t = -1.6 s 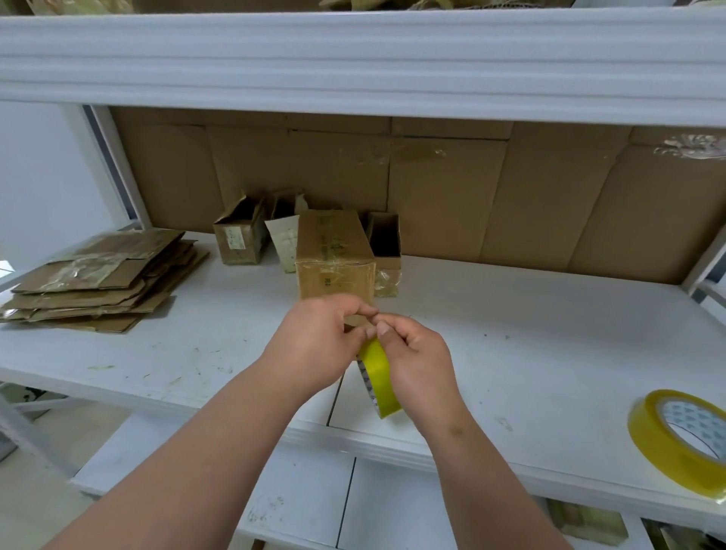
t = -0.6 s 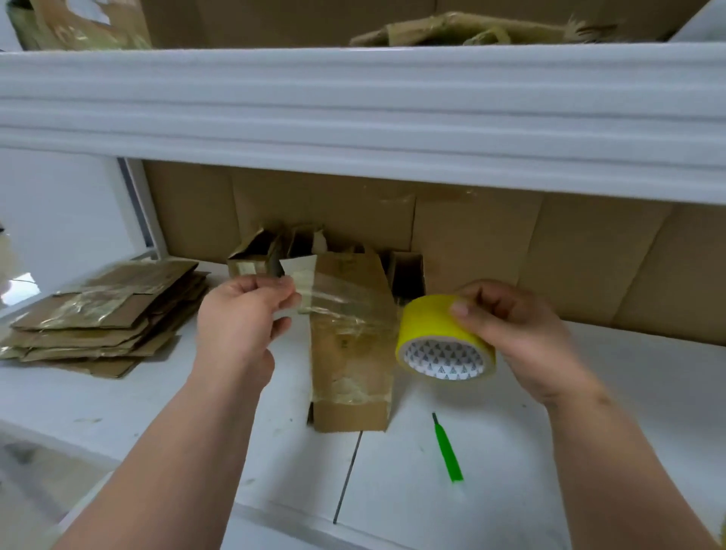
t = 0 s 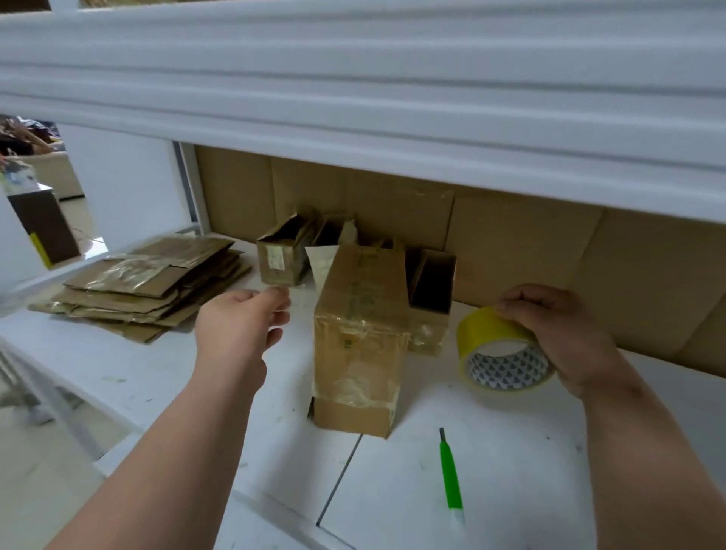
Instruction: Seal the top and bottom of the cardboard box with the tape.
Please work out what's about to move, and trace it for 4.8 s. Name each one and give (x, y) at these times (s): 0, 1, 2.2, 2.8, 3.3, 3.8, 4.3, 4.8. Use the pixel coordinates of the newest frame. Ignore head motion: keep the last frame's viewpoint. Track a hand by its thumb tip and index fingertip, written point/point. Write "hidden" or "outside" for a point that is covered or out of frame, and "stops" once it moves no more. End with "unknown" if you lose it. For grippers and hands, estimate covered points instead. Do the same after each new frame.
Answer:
thin yellow tape roll: (504, 349) (423, 387) (395, 387) (386, 386) (335, 392) (316, 401) (313, 394) (314, 393)
cardboard box with shipping label: (361, 335) (361, 335) (347, 325) (341, 322) (344, 300) (337, 304) (343, 302) (343, 302)
green utility knife: (450, 474) (450, 474) (450, 474) (450, 474) (450, 474) (450, 474) (450, 474) (417, 433)
left hand: (283, 290)/(285, 299) (296, 318)/(311, 308) (336, 308)/(317, 303) (286, 299)/(287, 287) (328, 330)/(289, 256) (320, 310)/(297, 269) (305, 318)/(273, 324) (306, 347)/(305, 363)
right hand: (489, 302)/(487, 311) (405, 340)/(393, 357) (375, 325)/(397, 361) (377, 369)/(363, 349) (343, 383)/(338, 355) (323, 385)/(325, 359) (329, 400)/(323, 362) (390, 387)/(398, 374)

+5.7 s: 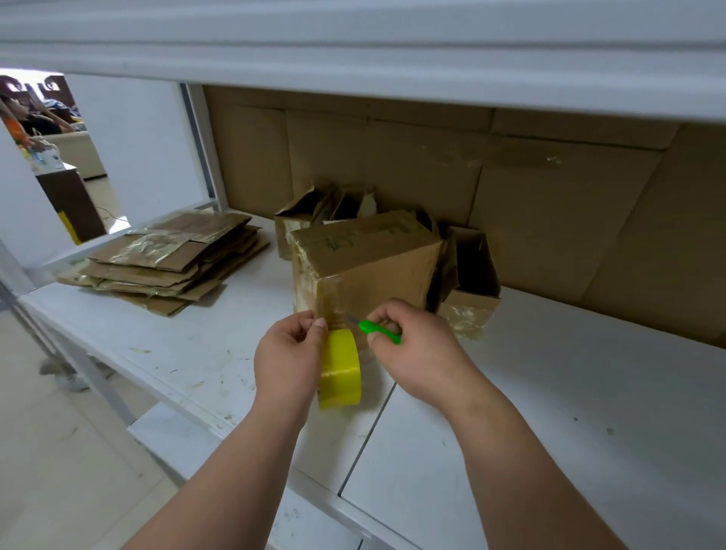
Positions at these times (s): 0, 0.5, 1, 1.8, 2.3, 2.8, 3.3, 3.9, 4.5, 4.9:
thin yellow tape roll: (338, 369) (342, 366) (328, 381) (342, 366) (331, 357) (300, 343) (266, 336) (235, 324) (308, 348) (283, 342)
cardboard box with shipping label: (366, 278) (366, 278) (366, 278) (359, 272) (350, 260) (337, 266) (315, 274) (268, 285) (260, 268) (274, 260)
green utility knife: (377, 330) (350, 313) (376, 305) (397, 353) (408, 377) stops
left hand: (319, 317)/(328, 324) (322, 318)/(326, 330) (311, 332)/(318, 339) (336, 317)/(335, 335) (329, 309)/(325, 321) (299, 300)/(294, 313) (257, 291)/(250, 307) (222, 274)/(217, 288) (301, 284)/(286, 297) (299, 290)/(286, 305)
right hand: (370, 329)/(366, 324) (343, 308)/(341, 307) (369, 302)/(366, 302) (392, 316)/(397, 289) (354, 282)/(347, 246) (329, 273)/(367, 231) (345, 257)/(382, 223) (323, 289)/(340, 261) (313, 296)/(339, 290) (341, 304)/(352, 272)

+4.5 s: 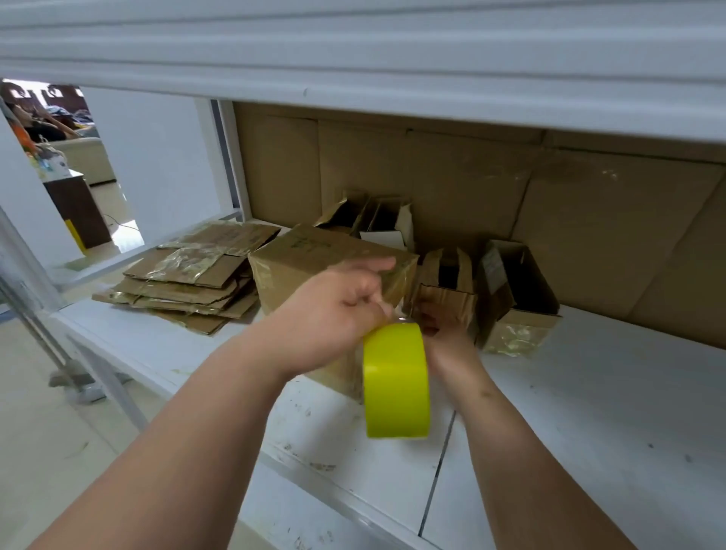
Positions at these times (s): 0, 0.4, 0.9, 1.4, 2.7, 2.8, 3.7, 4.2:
thin yellow tape roll: (396, 380) (361, 371) (334, 366) (342, 355) (443, 355) (452, 342) (441, 285) (426, 302)
cardboard box with shipping label: (323, 289) (331, 278) (329, 283) (362, 289) (350, 296) stops
left hand: (383, 310)/(369, 324) (373, 314)/(363, 331) (347, 315)/(337, 323) (344, 302)/(343, 312) (263, 247)/(273, 252) (272, 250)/(281, 252) (299, 271)/(307, 265) (295, 270)/(302, 284)
right hand: (383, 319)/(397, 309) (400, 324)/(407, 290) (378, 322)/(379, 306) (386, 330)/(397, 324) (467, 321)/(460, 332) (471, 313)/(460, 319) (431, 242)/(439, 262) (425, 263)/(424, 281)

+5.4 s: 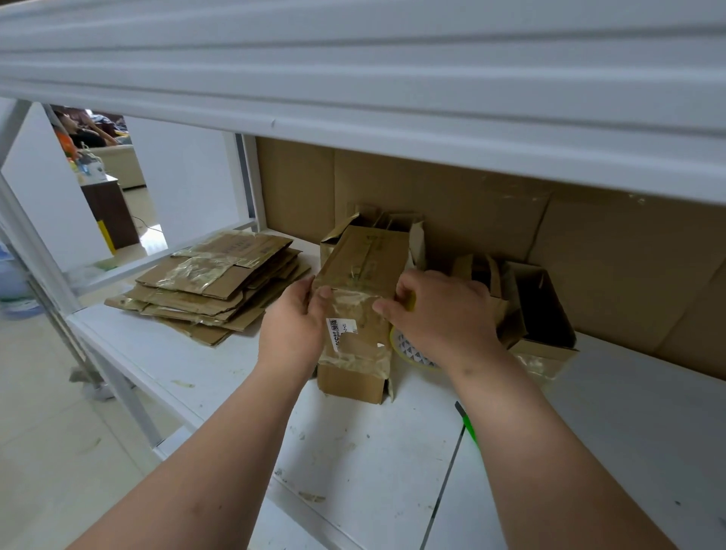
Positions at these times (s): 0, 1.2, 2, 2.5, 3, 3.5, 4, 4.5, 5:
thin yellow tape roll: (408, 340) (384, 332) (357, 364) (346, 399) (327, 427) (330, 417) (342, 401) (351, 397) (350, 399)
cardboard box with shipping label: (358, 312) (339, 301) (320, 300) (344, 312) (345, 342) (376, 337) stops
green utility knife: (467, 424) (467, 424) (467, 424) (467, 424) (467, 424) (467, 424) (471, 424) (454, 382) (359, 359)
left hand: (320, 284)/(316, 277) (307, 286)/(311, 276) (338, 321)/(273, 262) (342, 336)/(304, 254) (331, 329)/(296, 258) (322, 364)/(299, 355) (318, 360)/(318, 364) (322, 351)/(327, 360) (322, 354)/(329, 360)
right hand: (373, 291)/(401, 300) (361, 298)/(373, 307) (356, 343)/(341, 317) (360, 399)/(361, 362) (339, 407)/(331, 409) (334, 410)/(325, 408) (472, 433)/(493, 408) (475, 379)/(461, 379) (350, 351)/(357, 353)

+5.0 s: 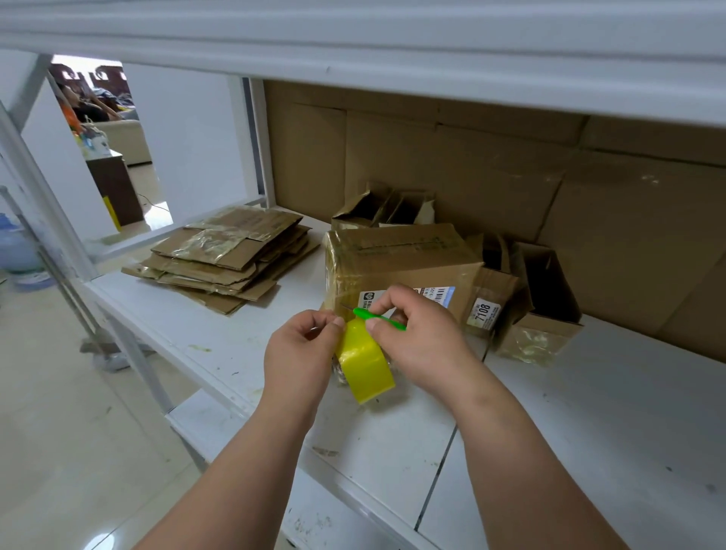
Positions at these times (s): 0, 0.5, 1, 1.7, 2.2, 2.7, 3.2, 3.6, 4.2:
thin yellow tape roll: (364, 362) (363, 362) (346, 376) (367, 374) (359, 356) (395, 369) (455, 405) (504, 440) (595, 483)
cardboard box with shipping label: (399, 278) (399, 278) (399, 278) (398, 284) (374, 285) stops
green utility knife: (378, 319) (378, 316) (428, 382) (428, 392) stops
left hand: (337, 319)/(345, 324) (337, 320)/(345, 327) (339, 331)/(344, 340) (358, 336)/(346, 351) (342, 312)/(345, 320) (383, 327)/(389, 332) (464, 350)/(477, 361) (515, 375)/(526, 368) (677, 440)/(677, 459)
right hand: (366, 316)/(372, 317) (370, 311)/(371, 310) (434, 381)/(427, 370) (352, 278)/(374, 249) (392, 297)/(395, 288) (396, 340)/(400, 318) (475, 364)/(478, 378) (555, 404)/(560, 437) (699, 463)/(703, 471)

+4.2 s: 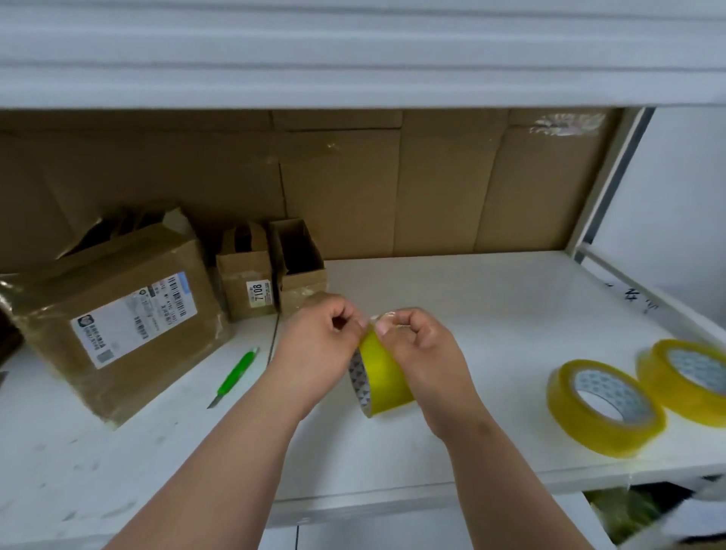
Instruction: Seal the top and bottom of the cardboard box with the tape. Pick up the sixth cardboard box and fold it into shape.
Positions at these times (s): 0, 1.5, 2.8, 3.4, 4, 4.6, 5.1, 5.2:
thin yellow tape roll: (380, 374) (583, 347) stops
cardboard box with shipping label: (119, 318) hidden (125, 317) (105, 289) (256, 297) (409, 250) (371, 266) (372, 264)
thick yellow tape roll: (605, 406) (535, 376) (298, 412) (326, 397) stops
left hand: (364, 317)/(364, 329) (504, 384)/(530, 365) (87, 322)/(46, 276) outside (108, 254)/(121, 280) (310, 260)/(326, 276) (357, 296)/(358, 289) (358, 289)/(361, 276)
right hand: (369, 324)/(377, 327) (544, 340)/(532, 320) (230, 353)/(237, 363) (164, 297)/(205, 262) (320, 275)/(323, 258) (497, 238)/(456, 238) (398, 271)/(399, 265) (393, 270)/(397, 263)

